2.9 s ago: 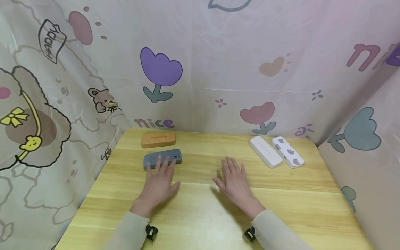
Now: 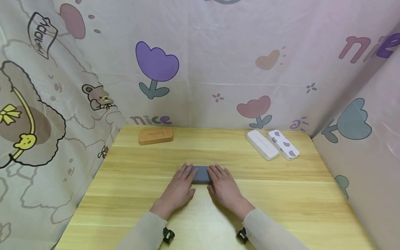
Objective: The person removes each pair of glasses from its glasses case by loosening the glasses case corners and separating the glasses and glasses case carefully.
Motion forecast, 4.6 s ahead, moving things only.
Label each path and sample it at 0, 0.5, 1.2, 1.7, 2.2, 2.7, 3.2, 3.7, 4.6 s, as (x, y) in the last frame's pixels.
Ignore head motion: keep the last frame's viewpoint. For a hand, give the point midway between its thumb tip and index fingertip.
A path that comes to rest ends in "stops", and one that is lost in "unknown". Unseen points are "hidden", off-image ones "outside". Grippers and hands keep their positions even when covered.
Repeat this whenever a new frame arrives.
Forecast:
left hand: (191, 181) (179, 179) stops

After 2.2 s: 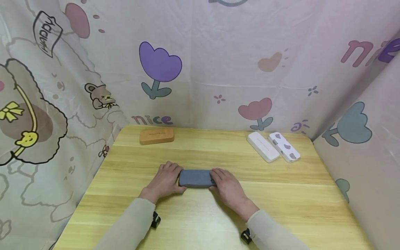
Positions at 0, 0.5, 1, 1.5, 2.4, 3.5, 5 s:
right hand: (206, 181) (205, 181) (205, 180) (204, 182) (204, 181) (204, 179) (208, 167)

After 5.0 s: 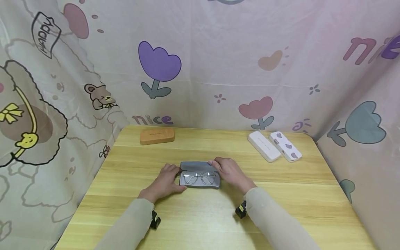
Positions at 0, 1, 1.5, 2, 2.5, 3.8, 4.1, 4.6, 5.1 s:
thin wire-frame glasses: (200, 179) (200, 179) (200, 179) (198, 178) (198, 178) (203, 177) (211, 179) (235, 183) (262, 176)
right hand: (208, 167) (213, 164) (200, 179) (198, 177) (198, 177) (204, 176) (212, 178) (233, 181) (260, 177)

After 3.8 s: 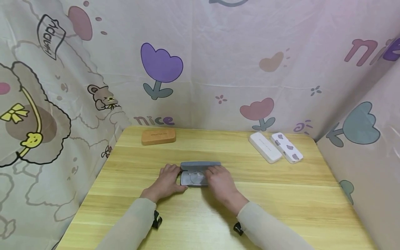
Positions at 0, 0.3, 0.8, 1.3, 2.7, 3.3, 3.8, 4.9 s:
thin wire-frame glasses: (204, 178) (212, 179) (236, 183) (263, 177) (299, 174) (301, 175) stops
right hand: (205, 177) (213, 178) (234, 181) (261, 178) (301, 177) (305, 179) (302, 173) (217, 163)

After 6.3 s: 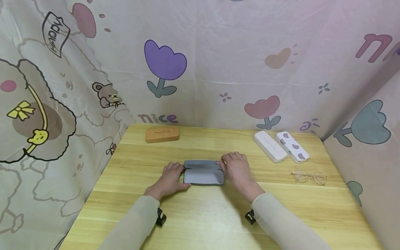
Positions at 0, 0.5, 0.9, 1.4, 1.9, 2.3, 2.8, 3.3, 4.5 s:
right hand: (216, 164) (216, 167) (216, 168) (216, 169) (216, 170) (216, 172) (214, 181) stops

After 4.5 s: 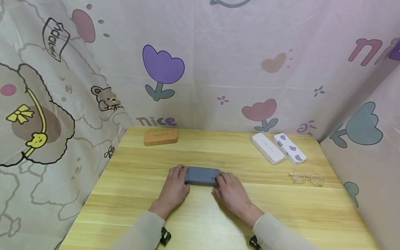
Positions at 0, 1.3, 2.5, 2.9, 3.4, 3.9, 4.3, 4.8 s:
blue-gray glasses case: (201, 176) (191, 169) (163, 162) (149, 161) (143, 160) stops
left hand: (184, 177) (194, 179) (164, 169) (148, 167) (141, 164) (148, 153) (153, 140) (160, 141)
right hand: (211, 185) (198, 182) (196, 178) (199, 178) (199, 178) (196, 179) (195, 180) unknown

